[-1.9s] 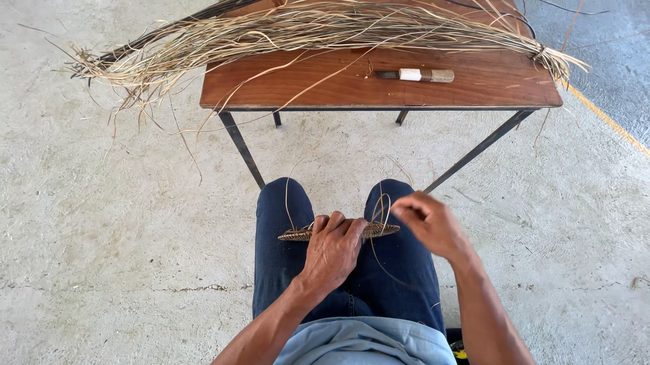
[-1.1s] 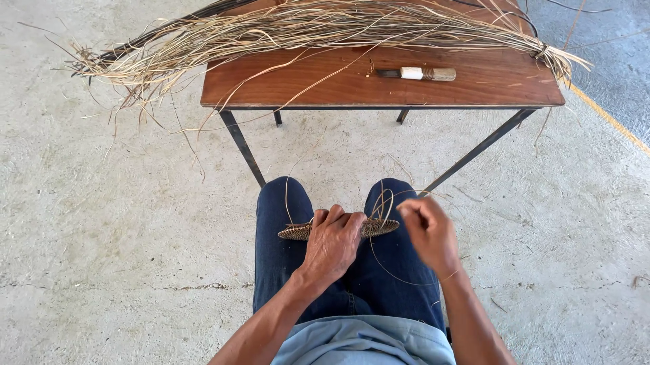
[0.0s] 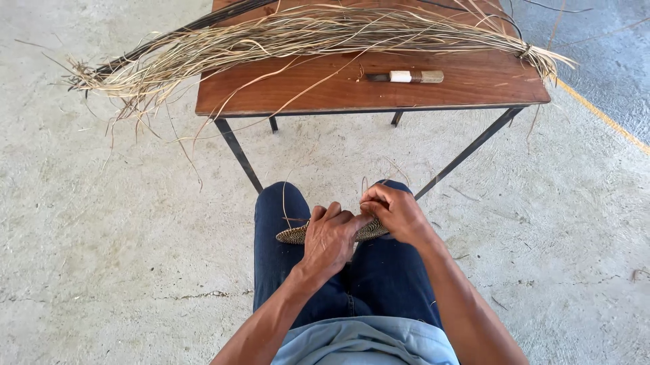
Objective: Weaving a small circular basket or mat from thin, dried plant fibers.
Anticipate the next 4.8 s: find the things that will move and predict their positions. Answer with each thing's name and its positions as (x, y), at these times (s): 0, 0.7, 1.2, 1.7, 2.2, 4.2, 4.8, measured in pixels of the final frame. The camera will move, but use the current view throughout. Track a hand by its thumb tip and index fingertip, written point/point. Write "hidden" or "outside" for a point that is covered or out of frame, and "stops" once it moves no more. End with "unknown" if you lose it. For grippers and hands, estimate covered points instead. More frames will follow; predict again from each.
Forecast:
blue-handled awl: hidden (460, 251) hidden hidden hidden (540, 261) (461, 254)
thin dried weaving strand: (366, 193) (438, 229) (373, 259) (361, 270) (362, 273) (420, 236) (408, 228)
left hand: (355, 230)/(369, 216) (358, 222)/(367, 212) (358, 241)/(365, 214) (351, 255)/(342, 251) (357, 242)/(340, 236) (353, 218)/(366, 208) (347, 230)/(365, 217)
right hand: (366, 204)/(366, 201) (459, 222)/(447, 219) (394, 236)/(391, 226) (372, 243)/(377, 238) (376, 240)/(376, 232) (518, 246)/(539, 251) (356, 202)/(353, 198)

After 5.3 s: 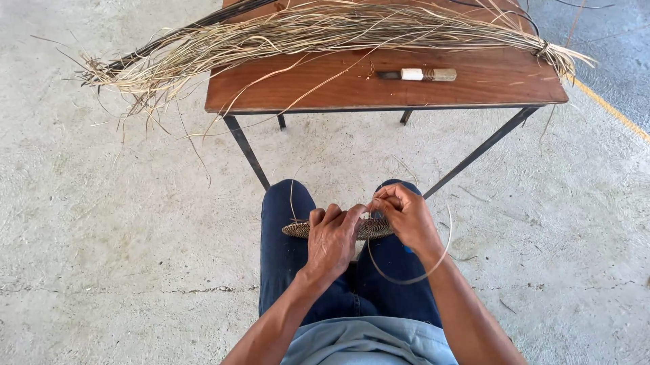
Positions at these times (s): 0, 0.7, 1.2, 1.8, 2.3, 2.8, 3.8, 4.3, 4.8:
blue-handled awl: (408, 249) (408, 249) hidden hidden hidden hidden hidden hidden (552, 291)
thin dried weaving strand: (432, 272) (431, 267) (441, 229) (444, 259) (421, 194) (442, 203) (382, 175) (358, 189) (447, 259)
left hand: (363, 221)/(364, 205) (362, 222)/(361, 208) (358, 220)/(359, 216) (358, 223)/(359, 222) (354, 211)/(371, 203) (357, 217)/(369, 205) (350, 221)/(362, 205) (348, 219)/(364, 203) (353, 214)/(365, 201)
right hand: (376, 200)/(376, 199) (374, 201)/(374, 201) (389, 201)/(392, 188) (374, 200)/(376, 201) (378, 199)/(378, 191) (461, 198)/(455, 199) (370, 199)/(369, 196) (369, 218)/(370, 208) (423, 233)/(417, 228)

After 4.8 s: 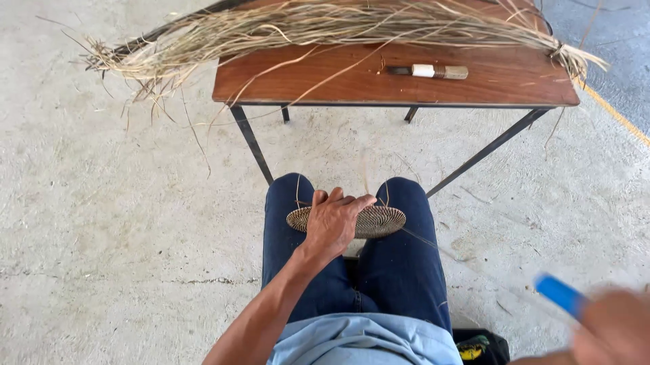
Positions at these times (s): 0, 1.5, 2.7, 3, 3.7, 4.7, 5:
blue-handled awl: (564, 295) hidden hidden hidden hidden (409, 188) (431, 206)
thin dried weaving strand: (457, 260) (409, 258) (410, 211) (398, 191) (405, 216) (395, 153) (366, 174)
left hand: (359, 210)/(372, 198) (360, 220)/(357, 200) (357, 218)/(359, 214) (357, 220)/(374, 207) (355, 217)/(370, 205) (359, 230)/(375, 216) (356, 213)/(369, 201)
right hand: (433, 232)/(427, 227) (376, 204)/(373, 202) (379, 202)/(378, 198) (370, 191)/(369, 190) (413, 214)/(413, 203) (404, 135)/(399, 133) (386, 208)/(381, 199)

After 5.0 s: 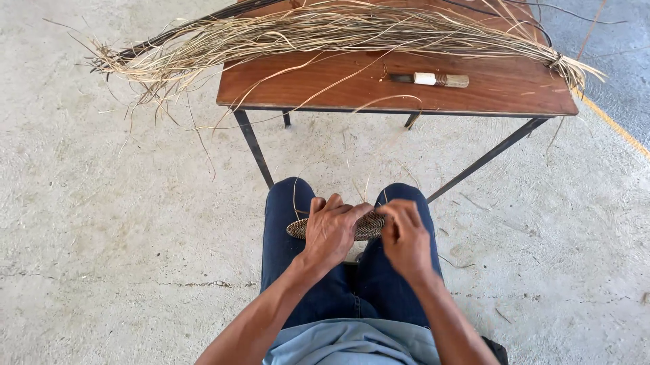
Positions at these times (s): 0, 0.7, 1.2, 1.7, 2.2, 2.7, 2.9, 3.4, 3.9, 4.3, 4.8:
blue-handled awl: (434, 214) (529, 294) (470, 276) (434, 265) (410, 258) hidden hidden hidden (403, 272) hidden hidden
thin dried weaving strand: (368, 180) (430, 307) (399, 263) (421, 283) (418, 279) (392, 216) (404, 241) (405, 264) (405, 244) (417, 253) (422, 241)
left hand: (357, 219)/(371, 208) (359, 218)/(370, 207) (356, 233)/(372, 218) (356, 230)/(354, 226) (356, 231)/(354, 226) (357, 234)/(355, 228) (361, 240)/(352, 234) (366, 242)/(350, 239) (355, 232)/(355, 228) (356, 226)/(356, 220) (354, 227)/(361, 218)
right hand: (388, 215)/(383, 206) (480, 243)/(481, 235) (367, 204)/(363, 200) (370, 213)/(369, 210) (369, 214)/(368, 212) (402, 204)/(397, 194) (406, 223)/(402, 214) (385, 240)/(384, 230) (384, 229)/(382, 224) (395, 225)/(393, 209) (378, 204)/(374, 202)

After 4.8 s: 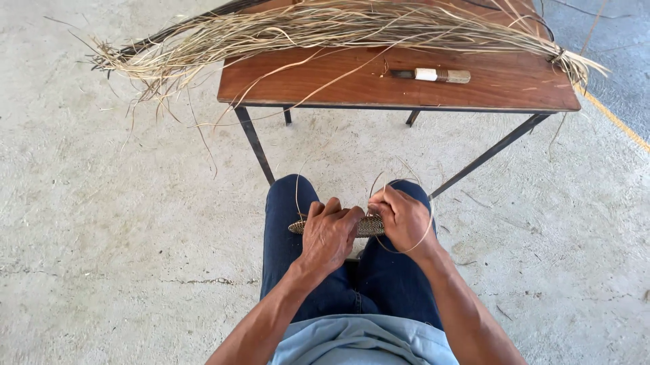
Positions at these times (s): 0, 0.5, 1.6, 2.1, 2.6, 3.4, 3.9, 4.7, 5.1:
thin dried weaving strand: (422, 238) (419, 211) (387, 202) (395, 198) (382, 196) (364, 192) (408, 214) (393, 250) (395, 234)
left hand: (355, 224)/(362, 215) (353, 221)/(370, 207) (353, 222)/(368, 211) (350, 217)/(366, 205) (351, 215)/(360, 203) (348, 229)/(352, 216) (348, 226)/(352, 217) (356, 247)/(356, 233) (357, 232)/(356, 221)
right hand: (378, 201)/(374, 199) (379, 224)/(375, 215) (400, 216)/(395, 209) (390, 225)/(388, 216) (371, 220)/(367, 211) (369, 208)/(365, 200) (386, 226)/(382, 215) (371, 236)/(373, 228) (374, 239)/(374, 223)

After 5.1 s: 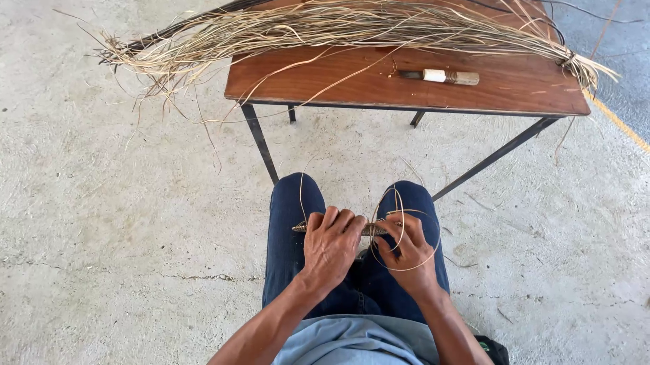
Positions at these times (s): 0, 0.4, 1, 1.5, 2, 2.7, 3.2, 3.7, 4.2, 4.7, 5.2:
blue-handled awl: hidden hidden hidden hidden (472, 259) (425, 247) (408, 242) hidden hidden hidden (421, 203)
thin dried weaving strand: (401, 233) (408, 224) (404, 201) (405, 203) (440, 252) (388, 213) (407, 223) (410, 239) (405, 232) (400, 228) (403, 212)
left hand: (362, 230)/(362, 219) (360, 227)/(358, 222) (355, 221)/(373, 208) (357, 217)/(370, 204) (355, 221)/(372, 208) (355, 224)/(373, 214) (352, 223)/(365, 200) (354, 222)/(365, 203) (357, 221)/(365, 206) (358, 223)/(362, 210) (359, 214)/(359, 208)
right hand: (379, 238)/(381, 222) (377, 232)/(377, 223) (371, 198)/(373, 196) (377, 227)/(375, 218) (503, 237)/(571, 213) (365, 189)/(362, 184) (377, 191)/(377, 190) (371, 202)/(374, 197) (371, 203)/(373, 196) (368, 208)/(368, 196) (410, 201)/(414, 190)

